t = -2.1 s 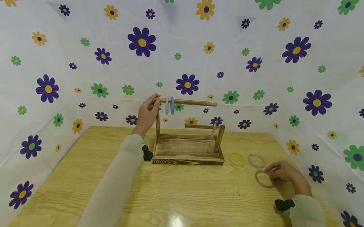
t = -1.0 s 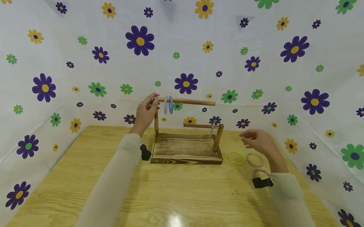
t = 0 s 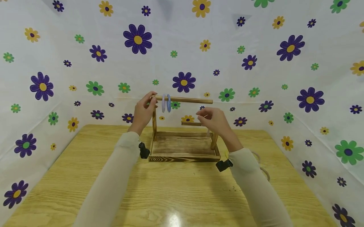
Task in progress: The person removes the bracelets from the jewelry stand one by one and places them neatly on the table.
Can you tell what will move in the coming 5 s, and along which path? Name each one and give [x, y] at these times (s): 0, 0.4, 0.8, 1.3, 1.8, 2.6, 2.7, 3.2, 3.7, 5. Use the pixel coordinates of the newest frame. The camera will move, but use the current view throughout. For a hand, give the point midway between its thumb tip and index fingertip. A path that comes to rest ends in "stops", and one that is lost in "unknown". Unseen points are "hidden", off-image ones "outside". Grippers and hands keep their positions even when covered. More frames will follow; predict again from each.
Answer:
blue bracelet: [168, 103] [168, 103] [168, 103] [168, 103] [169, 103] [172, 102] [173, 102] [175, 104] [181, 104] [190, 105]
right hand: [198, 116] [190, 112] [181, 110] [174, 107] [170, 107] [173, 107] [173, 108] [177, 108] [182, 108] [191, 108]

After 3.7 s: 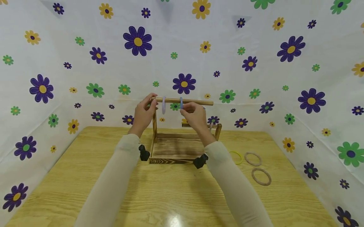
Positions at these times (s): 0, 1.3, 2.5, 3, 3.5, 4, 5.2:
blue bracelet: [181, 105] [190, 107] [197, 107] [201, 108] [204, 107] [206, 108] [225, 113]
right hand: [182, 109] [191, 109] [198, 109] [202, 110] [205, 110] [209, 109] [228, 111]

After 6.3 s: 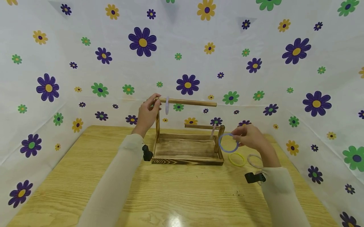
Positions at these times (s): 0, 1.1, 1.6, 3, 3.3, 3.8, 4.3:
blue bracelet: [229, 143] [231, 163] [232, 165] [236, 170] [236, 171] stops
right hand: [231, 136] [233, 156] [234, 158] [239, 162] [240, 163] [242, 166] [242, 167]

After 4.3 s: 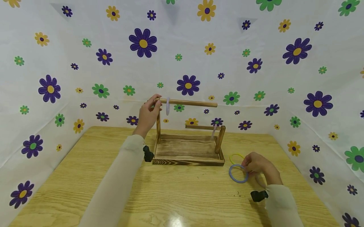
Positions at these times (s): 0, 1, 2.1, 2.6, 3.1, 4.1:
right hand: [243, 167] [243, 170] [244, 172] [244, 172] [244, 172] [226, 145]

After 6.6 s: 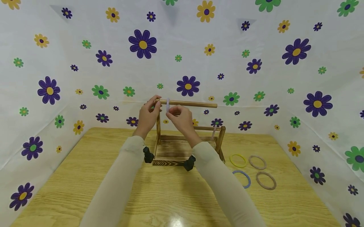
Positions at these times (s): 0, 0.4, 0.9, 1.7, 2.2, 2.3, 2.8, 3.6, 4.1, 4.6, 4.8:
pale lavender bracelet: [168, 107] [168, 108] [170, 108] [174, 108] [179, 108] [179, 109] [181, 109] [188, 109] [190, 110] [193, 110] [194, 110]
right hand: [169, 112] [171, 112] [172, 111] [177, 112] [181, 112] [182, 112] [184, 112] [190, 113] [193, 113] [196, 113] [197, 113]

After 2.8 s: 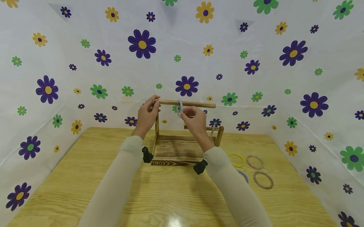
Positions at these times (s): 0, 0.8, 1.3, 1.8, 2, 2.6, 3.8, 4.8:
pale lavender bracelet: [180, 108] [187, 109] [189, 110] [191, 110] [193, 110] [196, 110] [203, 110] [209, 111]
right hand: [183, 112] [189, 113] [192, 113] [194, 113] [196, 113] [199, 113] [205, 114] [211, 114]

